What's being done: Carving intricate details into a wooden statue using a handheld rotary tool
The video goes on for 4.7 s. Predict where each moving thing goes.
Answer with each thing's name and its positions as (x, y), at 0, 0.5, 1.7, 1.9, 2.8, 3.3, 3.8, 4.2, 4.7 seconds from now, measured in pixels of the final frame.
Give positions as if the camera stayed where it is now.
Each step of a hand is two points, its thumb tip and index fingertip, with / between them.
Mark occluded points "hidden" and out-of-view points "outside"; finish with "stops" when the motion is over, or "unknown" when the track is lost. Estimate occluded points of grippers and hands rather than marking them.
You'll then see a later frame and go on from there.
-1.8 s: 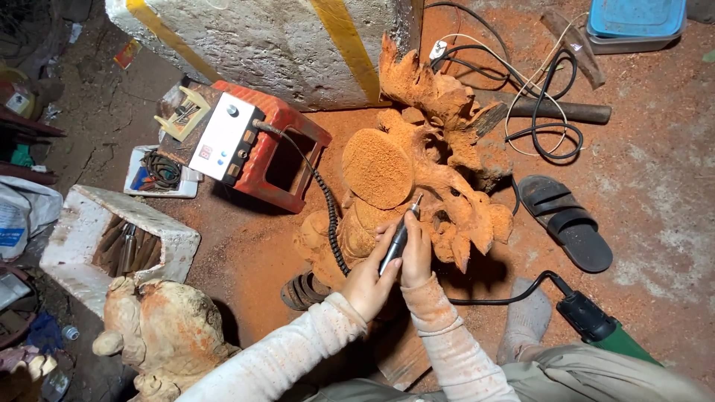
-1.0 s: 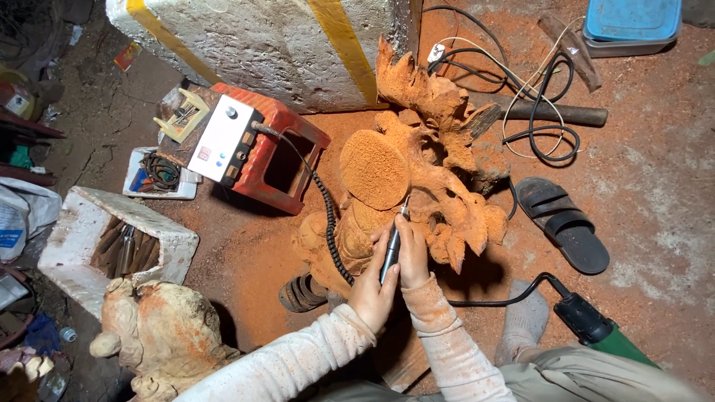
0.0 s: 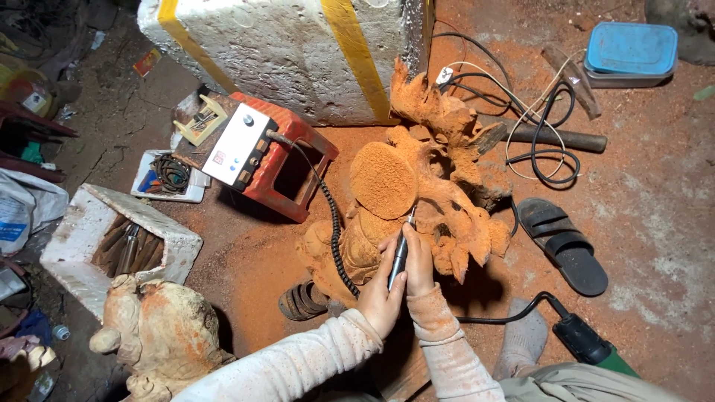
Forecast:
black handheld rotary carving tool: (400, 256) (399, 258) (397, 260) (398, 259) (408, 245) (401, 242) (418, 241) stops
left hand: (400, 278)/(393, 242) (399, 279)/(391, 242) (398, 281)/(391, 242) (399, 281)/(391, 243) (412, 265)/(414, 227) (398, 263)/(404, 228) (416, 258)/(422, 232) stops
right hand: (409, 227)/(387, 246) (409, 228)/(390, 244) (407, 231)/(386, 250) (409, 230)/(389, 248) (422, 220)/(401, 230) (422, 221)/(404, 226) (439, 223)/(410, 216) (437, 223)/(414, 216) (436, 224)/(415, 222)

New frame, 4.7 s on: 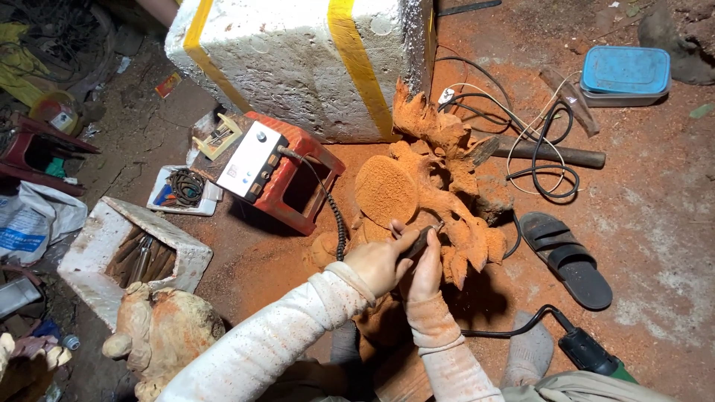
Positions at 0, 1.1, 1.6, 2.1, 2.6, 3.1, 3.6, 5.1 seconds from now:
black handheld rotary carving tool: (416, 246) (414, 250) (413, 250) (411, 254) (409, 256) stops
left hand: (411, 264)/(417, 235) (411, 266)/(418, 239) (409, 265)/(417, 237) (406, 273)/(411, 243) (405, 274)/(410, 245) (398, 276)/(406, 241) stops
right hand: (433, 230)/(414, 229) (427, 228)/(411, 226) (428, 230)/(406, 229) (430, 234)/(398, 241) stops

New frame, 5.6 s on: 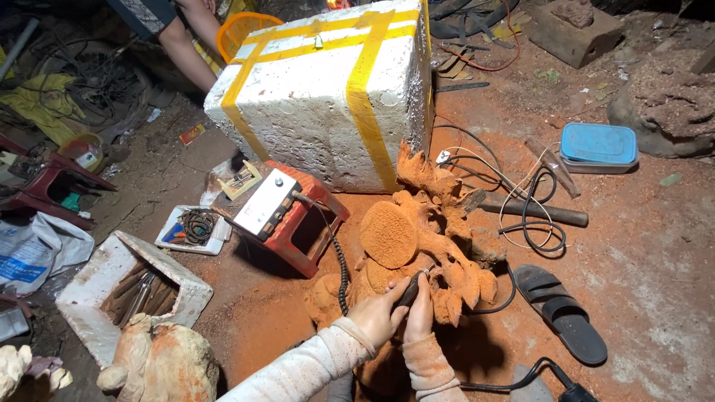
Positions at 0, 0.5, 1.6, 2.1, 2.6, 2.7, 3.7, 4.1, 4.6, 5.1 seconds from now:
right hand: (426, 276)/(398, 284) (426, 276)/(399, 284) (426, 276)/(398, 284) (422, 271)/(405, 280) (417, 271)/(404, 274) (415, 269)/(403, 272) (415, 273)/(403, 278) (426, 278)/(412, 281) stops

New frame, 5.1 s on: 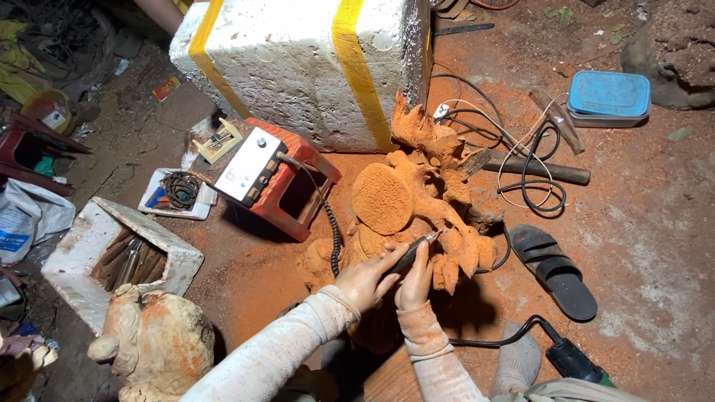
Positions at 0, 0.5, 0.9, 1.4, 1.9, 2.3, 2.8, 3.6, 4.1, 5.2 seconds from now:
right hand: (423, 241)/(408, 244) (431, 240)/(406, 246) (436, 238)/(409, 245) (437, 236)/(410, 245) (435, 235)/(407, 244) (429, 233)/(402, 243) (431, 238)/(411, 247) (427, 236)/(408, 246) (421, 231)/(405, 238) (423, 238)/(404, 244)

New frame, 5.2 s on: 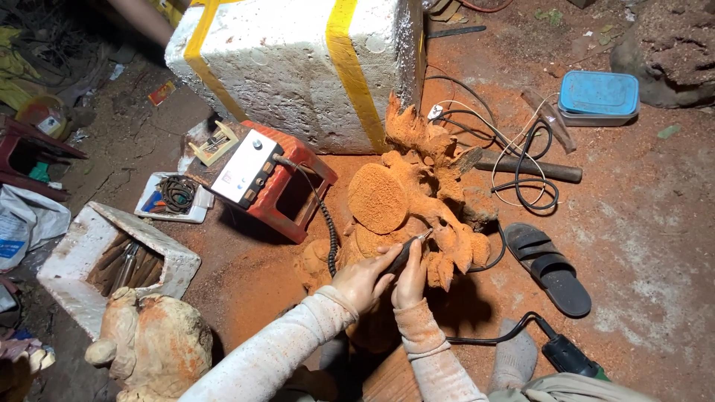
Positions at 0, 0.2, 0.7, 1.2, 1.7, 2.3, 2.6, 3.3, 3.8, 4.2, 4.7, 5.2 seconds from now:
black handheld rotary carving tool: (399, 259) (401, 259) (402, 261) (403, 262) (400, 262) (355, 255) (323, 251) (336, 279) (357, 286) (380, 281) (398, 276) (391, 276)
left hand: (392, 278)/(399, 248) (394, 278)/(401, 249) (393, 279)/(401, 250) (394, 279)/(401, 250) (393, 281)/(399, 250) (349, 281)/(348, 244) (319, 279)/(318, 240) (336, 306)/(331, 267) (362, 308)/(350, 265) (380, 303)/(379, 265) (394, 297)/(397, 261) (390, 297)/(387, 262)
right hand: (416, 237)/(397, 243) (415, 239)/(403, 240) (417, 243)/(410, 240) (422, 241)/(403, 246) (417, 242)/(404, 246) (423, 243)/(406, 250) (418, 243)/(406, 248) (414, 263)/(402, 265) (405, 263)/(392, 268) (392, 264)/(382, 276) (413, 260)/(392, 266) (399, 257)/(386, 270)

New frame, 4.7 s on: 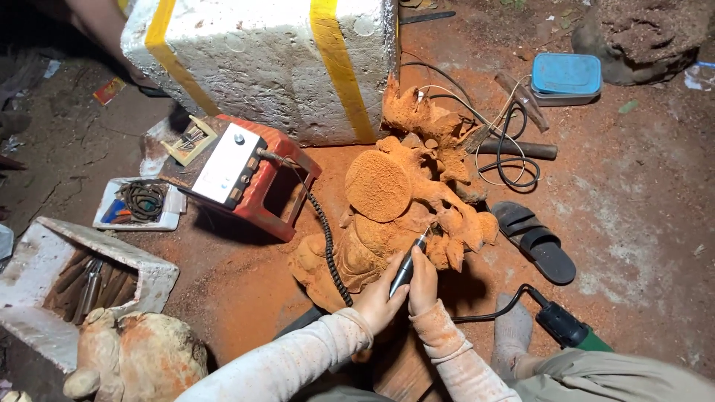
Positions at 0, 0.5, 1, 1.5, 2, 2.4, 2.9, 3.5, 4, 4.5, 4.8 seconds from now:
black handheld rotary carving tool: (404, 269) (397, 269) (390, 265) (353, 265) (397, 269) (414, 269) (414, 270) (411, 272) (411, 267) (411, 267) (404, 268)
left hand: (403, 291)/(402, 253) (399, 291)/(392, 256) (391, 290)/(382, 253) (354, 291)/(347, 253) (395, 293)/(395, 256) (414, 292)/(413, 256) (413, 293)/(408, 255) (413, 293)/(405, 258) (412, 288)/(405, 252) (412, 288)/(407, 252) (408, 290)/(394, 256)
right hand: (418, 251)/(396, 259) (404, 249)/(391, 264) (409, 247)/(391, 261) (414, 241)/(395, 265) (405, 255)/(385, 261) (428, 248)/(398, 257) (425, 247)/(398, 258) (423, 247)/(396, 262) (424, 244)/(397, 254) (424, 243)/(398, 254) (410, 243)/(386, 260)

